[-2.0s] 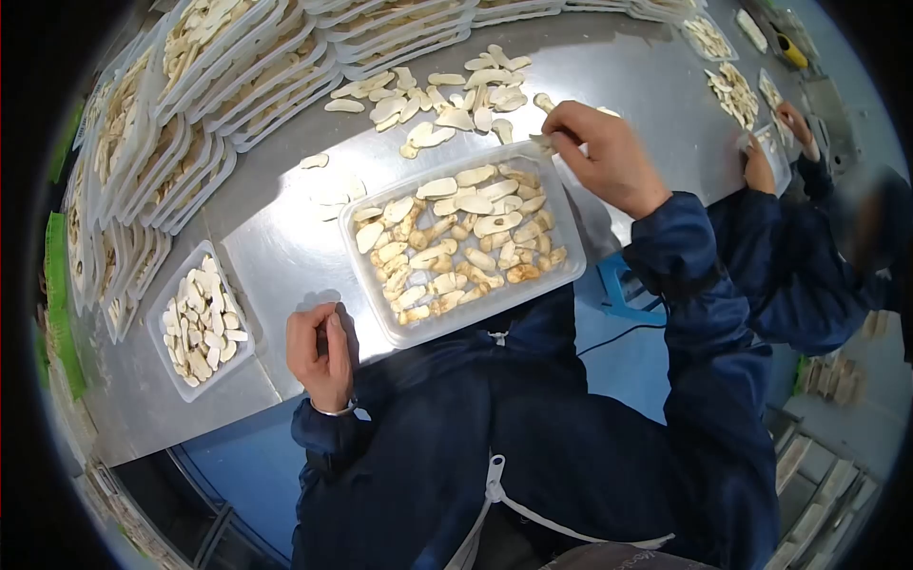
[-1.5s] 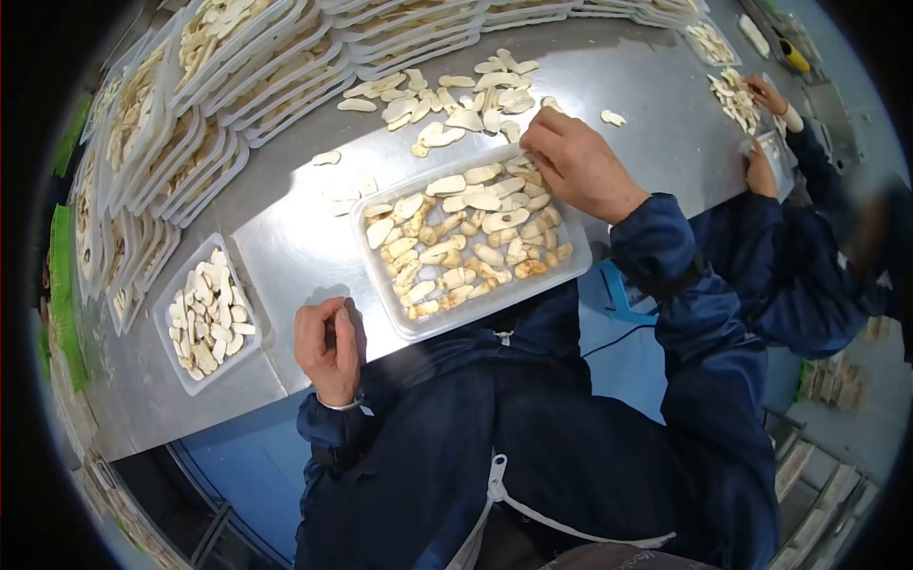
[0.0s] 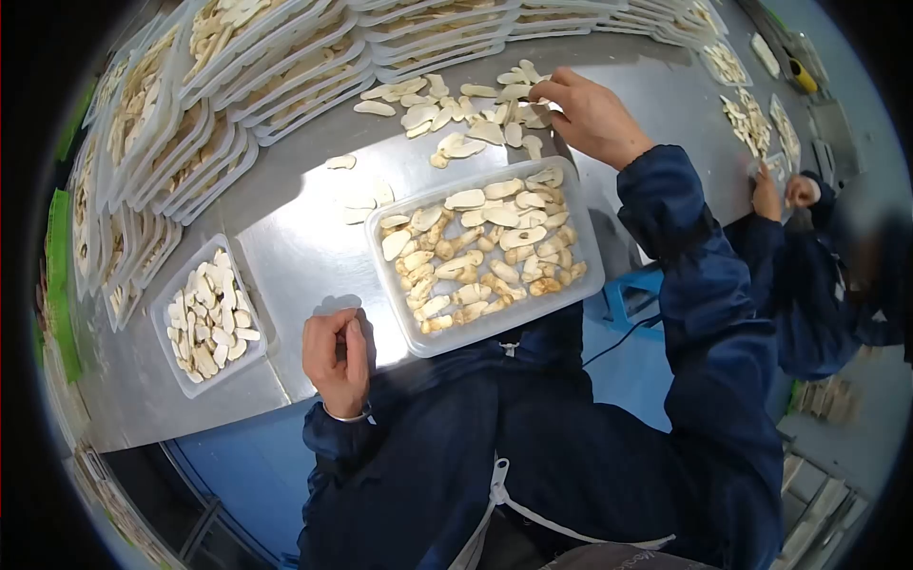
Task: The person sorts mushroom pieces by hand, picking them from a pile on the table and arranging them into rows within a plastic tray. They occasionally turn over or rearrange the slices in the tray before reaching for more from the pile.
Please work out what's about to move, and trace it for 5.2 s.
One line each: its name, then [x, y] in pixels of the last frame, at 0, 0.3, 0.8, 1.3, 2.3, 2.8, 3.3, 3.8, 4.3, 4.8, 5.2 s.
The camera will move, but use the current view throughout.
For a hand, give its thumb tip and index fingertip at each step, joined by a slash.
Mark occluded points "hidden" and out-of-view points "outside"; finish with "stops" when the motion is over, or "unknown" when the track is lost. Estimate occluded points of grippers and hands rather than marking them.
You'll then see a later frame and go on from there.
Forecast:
brown-edged mushroom slice: [576, 126] [576, 126] [576, 126] [576, 126] [576, 126] [571, 120] [582, 130] [565, 251] [567, 237] stops
oval mushroom slice: [539, 120] [541, 120] [557, 214] [552, 213] [552, 213] [552, 213] [552, 213] hidden hidden hidden hidden
broad mushroom slice: hidden hidden [556, 140] [548, 134] [557, 259] stops
right hand: [553, 108]/[542, 98] [554, 105]/[551, 101] [571, 202]/[570, 197] [568, 130]/[569, 125] [604, 156]/[605, 150] [575, 123]/[580, 116] [586, 127]/[592, 120] [583, 256]/[584, 246] [588, 216]/[580, 203] [574, 219]/[567, 208] [617, 196]/[614, 185]

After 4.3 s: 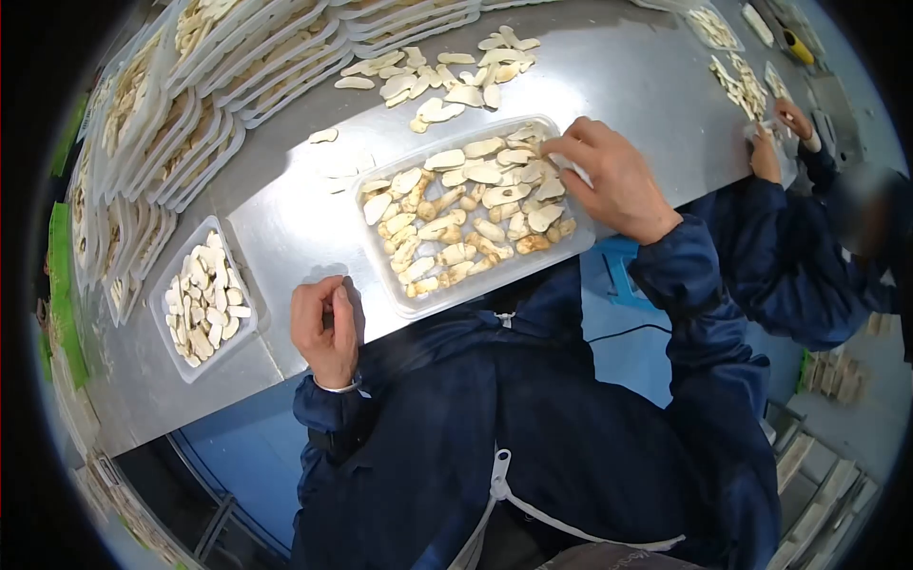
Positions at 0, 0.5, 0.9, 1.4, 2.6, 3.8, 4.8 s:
left hand: [338, 290]/[339, 281] [337, 290]/[339, 283] [337, 290]/[339, 283] [337, 288]/[337, 282] [339, 292]/[339, 284] [321, 208]/[317, 202] [325, 178]/[326, 169]
right hand: [571, 168]/[561, 155] [557, 172]/[549, 161] [600, 146]/[595, 134] [508, 91]/[514, 80] [514, 157]/[518, 146] [604, 154]/[604, 152] [602, 154]/[604, 152]

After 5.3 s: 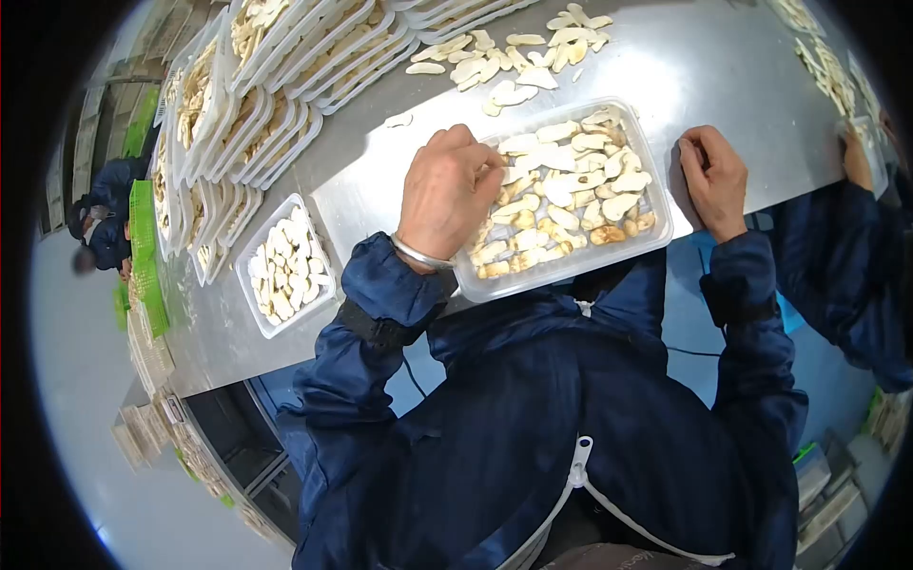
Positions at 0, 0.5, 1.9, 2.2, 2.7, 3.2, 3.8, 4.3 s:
left hand: [487, 170]/[489, 160] [388, 127]/[390, 112] [407, 192]/[394, 163] [435, 257]/[409, 216] [454, 266]/[427, 215] stops
right hand: [686, 143]/[688, 142] [689, 152]/[690, 152] [704, 104]/[689, 86] [601, 23]/[587, 16] [586, 31]/[583, 23] [595, 42]/[590, 31] [605, 47]/[609, 41] [600, 51]/[601, 35]

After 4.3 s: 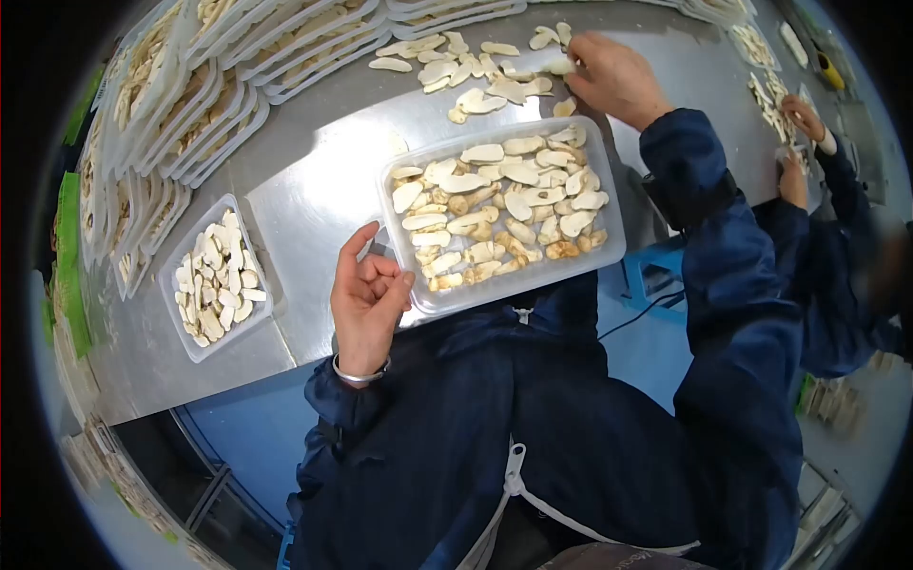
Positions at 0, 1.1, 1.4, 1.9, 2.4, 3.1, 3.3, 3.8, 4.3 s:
large curved mushroom slice: [549, 63] [589, 241] [579, 239] [590, 241] stops
small narrow mushroom slice: hidden [595, 87] [595, 87] [595, 87] [602, 94] [617, 185] hidden hidden hidden
right hand: [574, 71]/[578, 56] [631, 203]/[621, 184] [601, 237]/[595, 229] [626, 211]/[621, 203] [615, 88]/[608, 79] [629, 180]/[629, 173] [583, 168]/[584, 161] [637, 112]/[636, 102] [628, 135]/[633, 129]

